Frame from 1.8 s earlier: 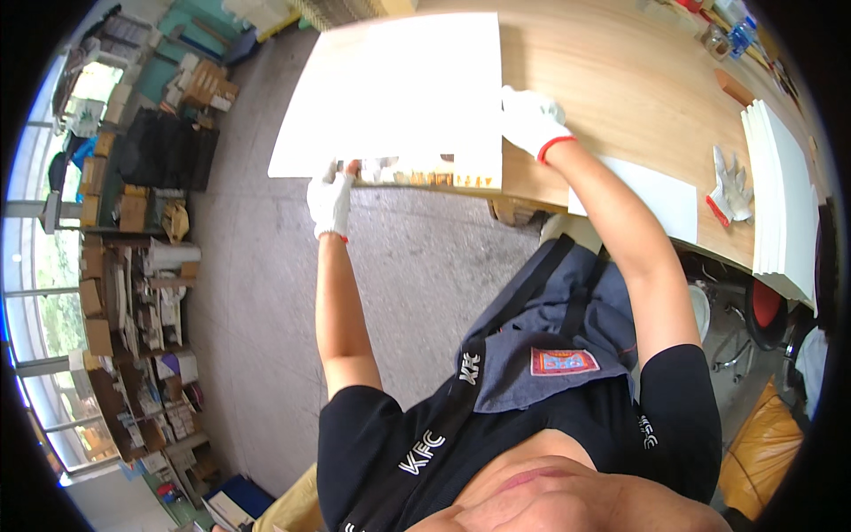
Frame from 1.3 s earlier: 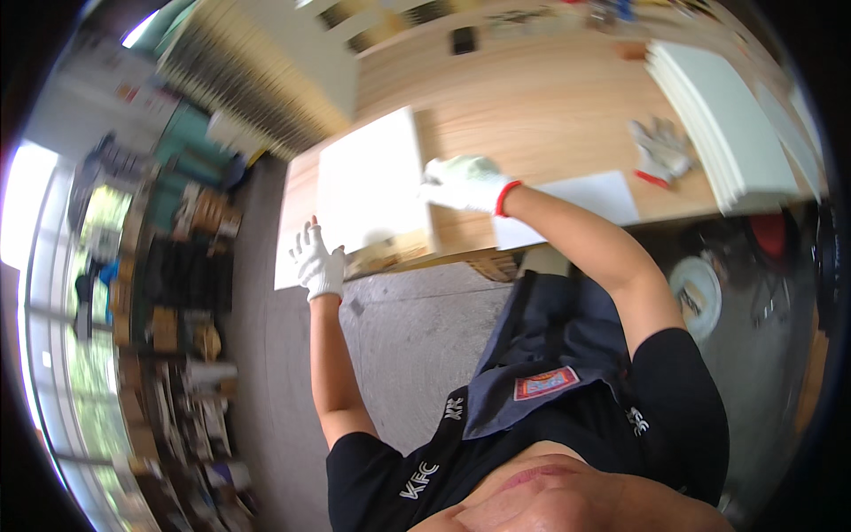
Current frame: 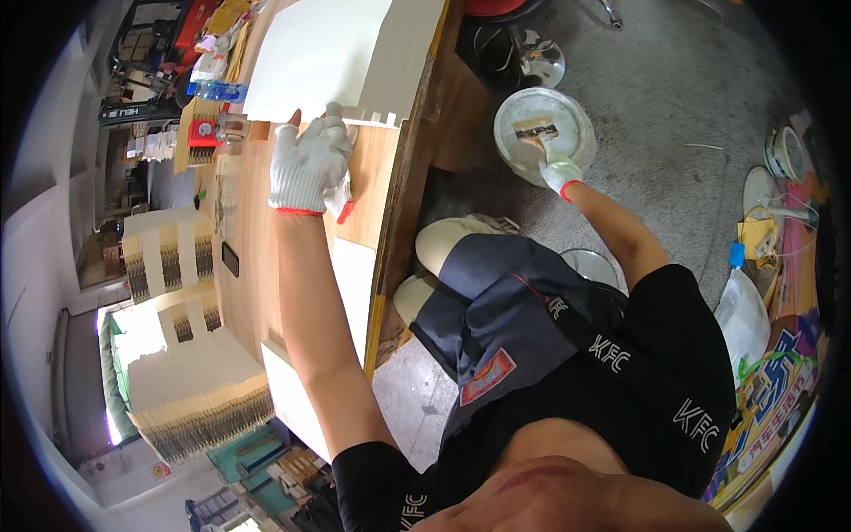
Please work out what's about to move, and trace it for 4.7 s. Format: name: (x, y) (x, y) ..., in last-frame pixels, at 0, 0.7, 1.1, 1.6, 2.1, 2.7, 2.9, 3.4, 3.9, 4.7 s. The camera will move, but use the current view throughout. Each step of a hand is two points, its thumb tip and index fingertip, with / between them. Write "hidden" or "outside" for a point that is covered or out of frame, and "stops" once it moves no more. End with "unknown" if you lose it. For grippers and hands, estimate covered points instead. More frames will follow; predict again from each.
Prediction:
wooden-handled glue brush: (537, 134) (438, 11) (471, 161) (540, 160) (516, 191) stops
block of white paper sheets: (316, 56) (316, 56) (319, 57) (313, 52) (277, 238) (276, 331) stops
printed paper spine strip: (354, 286) (354, 286) (354, 286) (354, 286) (354, 286) (354, 286) (367, 309) stops
left hand: (297, 113)/(325, 108) (302, 116)/(321, 110) (300, 121)/(318, 114) (313, 90)/(323, 88) (266, 302)/(275, 291) (346, 343)/(329, 352) (370, 344)/(345, 353) stops
right hand: (541, 160)/(542, 137) (443, 37)/(448, 17) (493, 206)/(490, 169) (505, 149)/(503, 134) (284, 146)/(272, 144) (336, 224)/(335, 202) (374, 238)/(345, 210) (376, 248)/(343, 216) (379, 240)/(342, 213) (377, 246)/(343, 212)

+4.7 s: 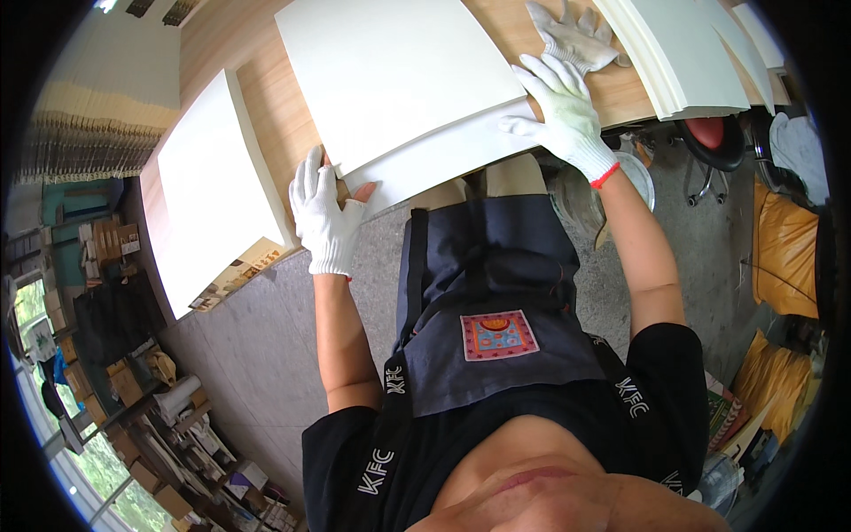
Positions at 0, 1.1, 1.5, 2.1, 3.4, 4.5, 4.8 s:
loose work glove with red cuff: (577, 40) (577, 40) (577, 40) (577, 40) (343, 180) (595, 64) (595, 64)
printed paper spine strip: (441, 156) (443, 148) (425, 115) (417, 125) (450, 108) (422, 115) (426, 109)
left hand: (367, 186)/(330, 165) (381, 180)/(398, 148) (368, 136)/(352, 135) (367, 137)/(422, 109) (414, 118)/(440, 86) (421, 103)/(431, 94) (433, 173)/(436, 133)
right hand: (505, 122)/(519, 64) (466, 108)/(461, 83) (461, 93)/(481, 86) (454, 98)/(467, 84) (345, 187)/(354, 156) (498, 96)/(475, 73) (524, 80)/(499, 49)

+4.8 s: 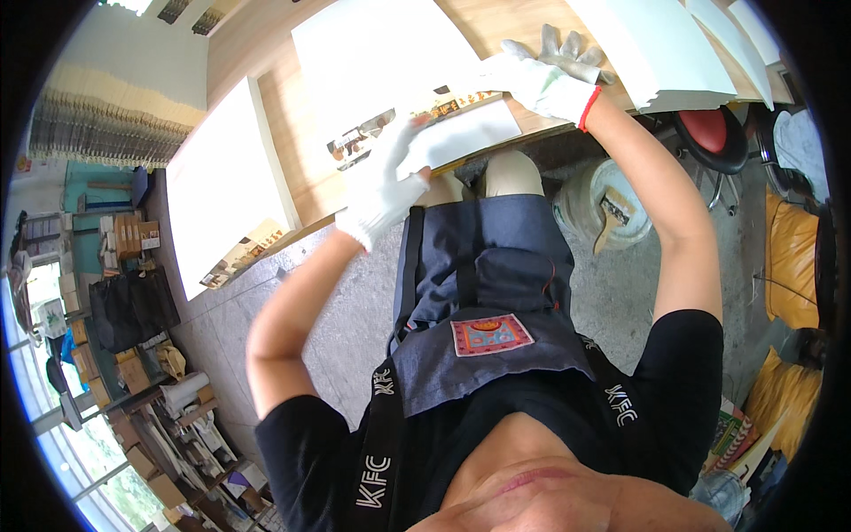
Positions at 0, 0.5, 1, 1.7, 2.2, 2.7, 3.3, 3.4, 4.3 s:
block of white paper sheets: (388, 64) (375, 56) (345, 68) (232, 186) (241, 184) (228, 173) stops
block of white paper sheets: (662, 43) (662, 43) (662, 43) (662, 43) (662, 43) (662, 43) (662, 43) (705, 48) (407, 64)
printed paper spine strip: (423, 113) (410, 112) (401, 109) (269, 231) (270, 231) (238, 252) stops
left hand: (422, 166)/(424, 130) (347, 147)/(357, 145) (324, 143)/(326, 137) (218, 260)/(218, 261) (220, 259)/(219, 260) (281, 152)/(249, 112) (614, 32)/(612, 44) (620, 21)/(620, 36) (318, 132)/(322, 119)
right hand: (515, 86)/(490, 58) (495, 80)/(478, 62) (454, 15)/(445, 22) (263, 136)/(284, 121) (269, 143)/(289, 127) (333, 206)/(345, 183) (512, 204)/(511, 200) (523, 204)/(519, 201) (470, 54)/(483, 63)

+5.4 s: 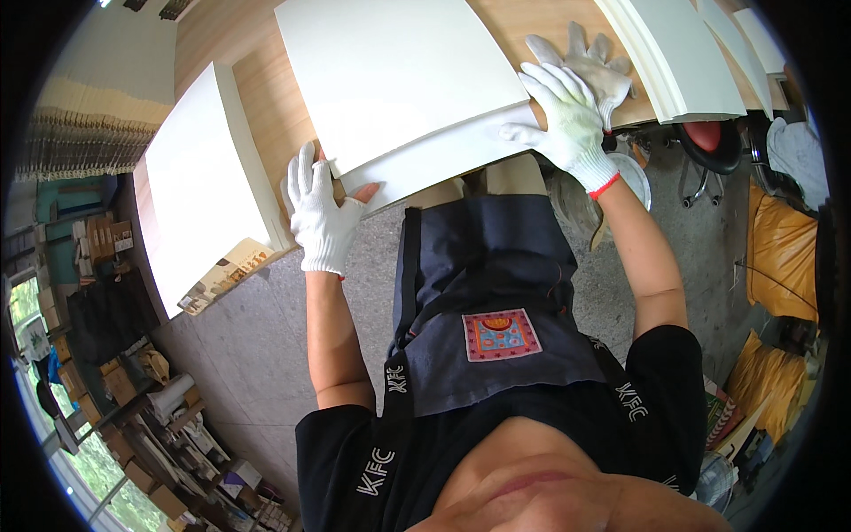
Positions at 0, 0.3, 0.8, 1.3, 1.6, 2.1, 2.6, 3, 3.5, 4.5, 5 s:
loose work glove with red cuff: (596, 76) (596, 76) (596, 76) (596, 76) (596, 76) (596, 76) (596, 76) (596, 76) (596, 76) (323, 185) (520, 95)
printed paper spine strip: (441, 157) (435, 160) (438, 159) (437, 157) (441, 152) (444, 149) (424, 115) (420, 114) (419, 115) (421, 111) (408, 120)
left hand: (372, 187)/(326, 162) (377, 185)/(327, 154) (375, 185)/(327, 155) (372, 187)/(323, 152) (394, 195)/(369, 139) (378, 175)/(386, 153) (368, 132)/(349, 137) (361, 131)/(339, 134) (362, 125)/(430, 105) (465, 86)/(454, 77) (414, 108)/(449, 73)
right hand: (508, 129)/(527, 71) (510, 127)/(528, 71) (510, 126)/(528, 71) (508, 127)/(525, 70) (509, 123)/(526, 69) (474, 115)/(472, 96) (463, 91)/(478, 70) (454, 88)/(468, 72) (454, 91)/(463, 68) (320, 210)/(332, 157) (552, 93)/(535, 74)

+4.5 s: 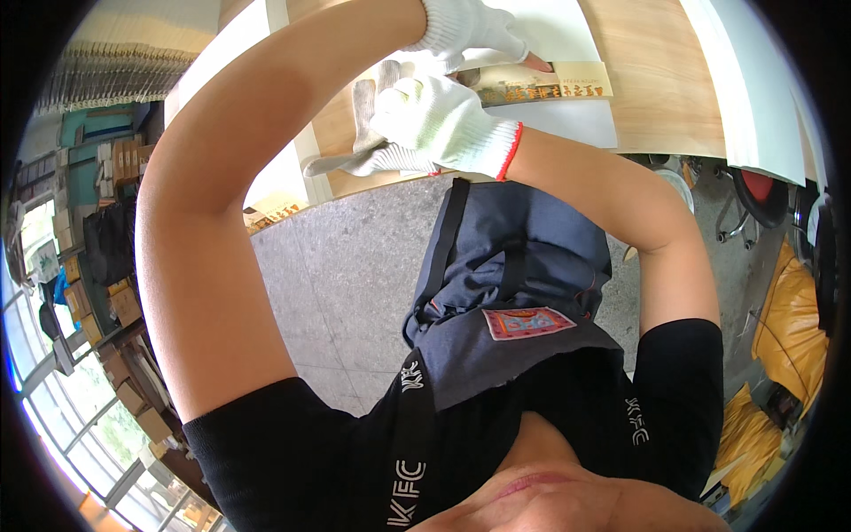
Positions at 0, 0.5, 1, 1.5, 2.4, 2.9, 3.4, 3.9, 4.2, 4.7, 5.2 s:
loose work glove with red cuff: (378, 141) (605, 93) (689, 83) stops
block of white paper sheets: (539, 27) (539, 27) (539, 27) (539, 27) (428, 14) (219, 155) (258, 134) (233, 119) stops
block of white paper sheets: (758, 86) (758, 86) (758, 86) (758, 86) (758, 86) (758, 86) (758, 86) (758, 86) (758, 86) (758, 86) (799, 138)
printed paper spine strip: (505, 85) (482, 88) (486, 82) (496, 76) (467, 76) (260, 197) (284, 183) (241, 225) stops
left hand: (557, 70)/(540, 55) (491, 78)/(533, 49) (444, 61)/(527, 63) (399, 137)/(411, 121) (380, 82)/(387, 74) (195, 223)/(202, 216) (226, 210)/(216, 209) (258, 152)/(202, 128) (680, 58)/(679, 57) (729, 73)/(730, 90) (744, 70)/(737, 75)
right hand: (368, 165)/(390, 110) (634, 99)/(623, 75) (567, 94)/(550, 61) (633, 62)/(625, 27) outside (297, 42)/(295, 38) (302, 80)/(336, 45) (310, 126)/(326, 73) (509, 184)/(514, 160) (592, 212)/(586, 194) (627, 215)/(615, 202)

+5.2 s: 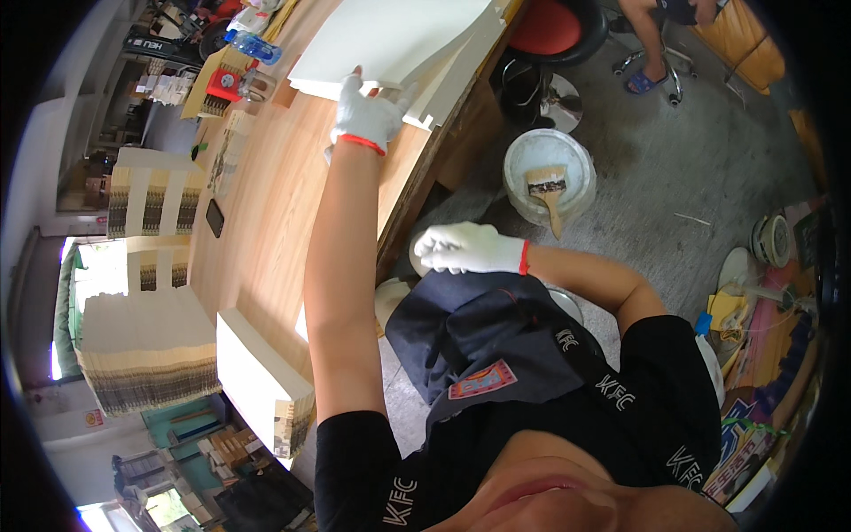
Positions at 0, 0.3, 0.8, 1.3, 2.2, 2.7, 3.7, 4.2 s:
block of white paper sheets: (392, 37) (348, 52) (285, 261) (274, 294) stops
printed paper spine strip: (337, 286) (337, 286) (337, 286) (337, 286) (342, 308) (342, 308) (343, 307) (341, 301)
left hand: (363, 79)/(380, 78) (322, 94)/(334, 86) (278, 322)/(282, 309) (333, 333)/(301, 335) (345, 343)/(313, 337) (345, 343)/(312, 337) (341, 344)/(307, 335) (355, 337)/(317, 312)
right hand: (426, 260)/(428, 257) (439, 95)/(433, 107) (316, 200)/(326, 197) (347, 225)/(334, 184) (382, 250)/(352, 207) stops

